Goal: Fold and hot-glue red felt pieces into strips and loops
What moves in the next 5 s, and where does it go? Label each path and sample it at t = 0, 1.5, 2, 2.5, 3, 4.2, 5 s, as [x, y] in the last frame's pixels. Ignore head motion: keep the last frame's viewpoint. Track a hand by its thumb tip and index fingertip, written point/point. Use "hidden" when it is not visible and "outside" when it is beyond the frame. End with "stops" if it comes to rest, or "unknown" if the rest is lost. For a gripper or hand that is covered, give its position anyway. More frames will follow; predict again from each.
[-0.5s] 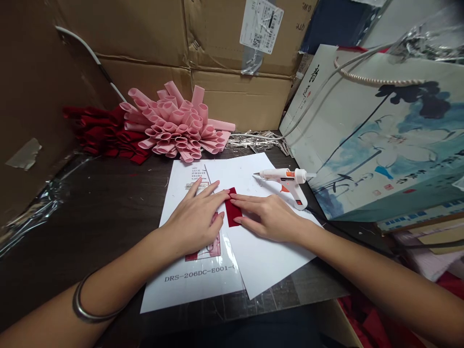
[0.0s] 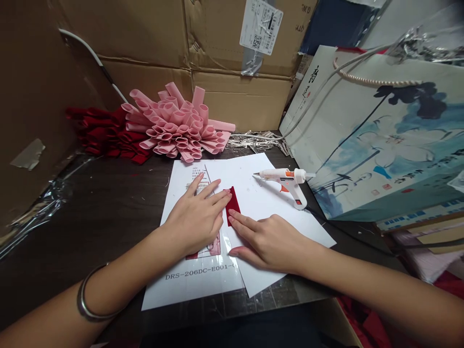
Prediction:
white hot glue gun: [287, 180] [287, 180] [287, 180] [287, 180] [287, 180] hidden [277, 191]
left hand: [223, 211]/[232, 197] [231, 216]/[243, 202] [230, 218]/[241, 199] [221, 213]/[238, 177] [235, 213]/[233, 192] [238, 209]/[238, 202] [235, 202]/[234, 199]
right hand: [233, 253]/[230, 220] [261, 227]/[236, 221] [261, 242]/[233, 224] [239, 195]/[246, 202] [241, 195]/[247, 208] unknown

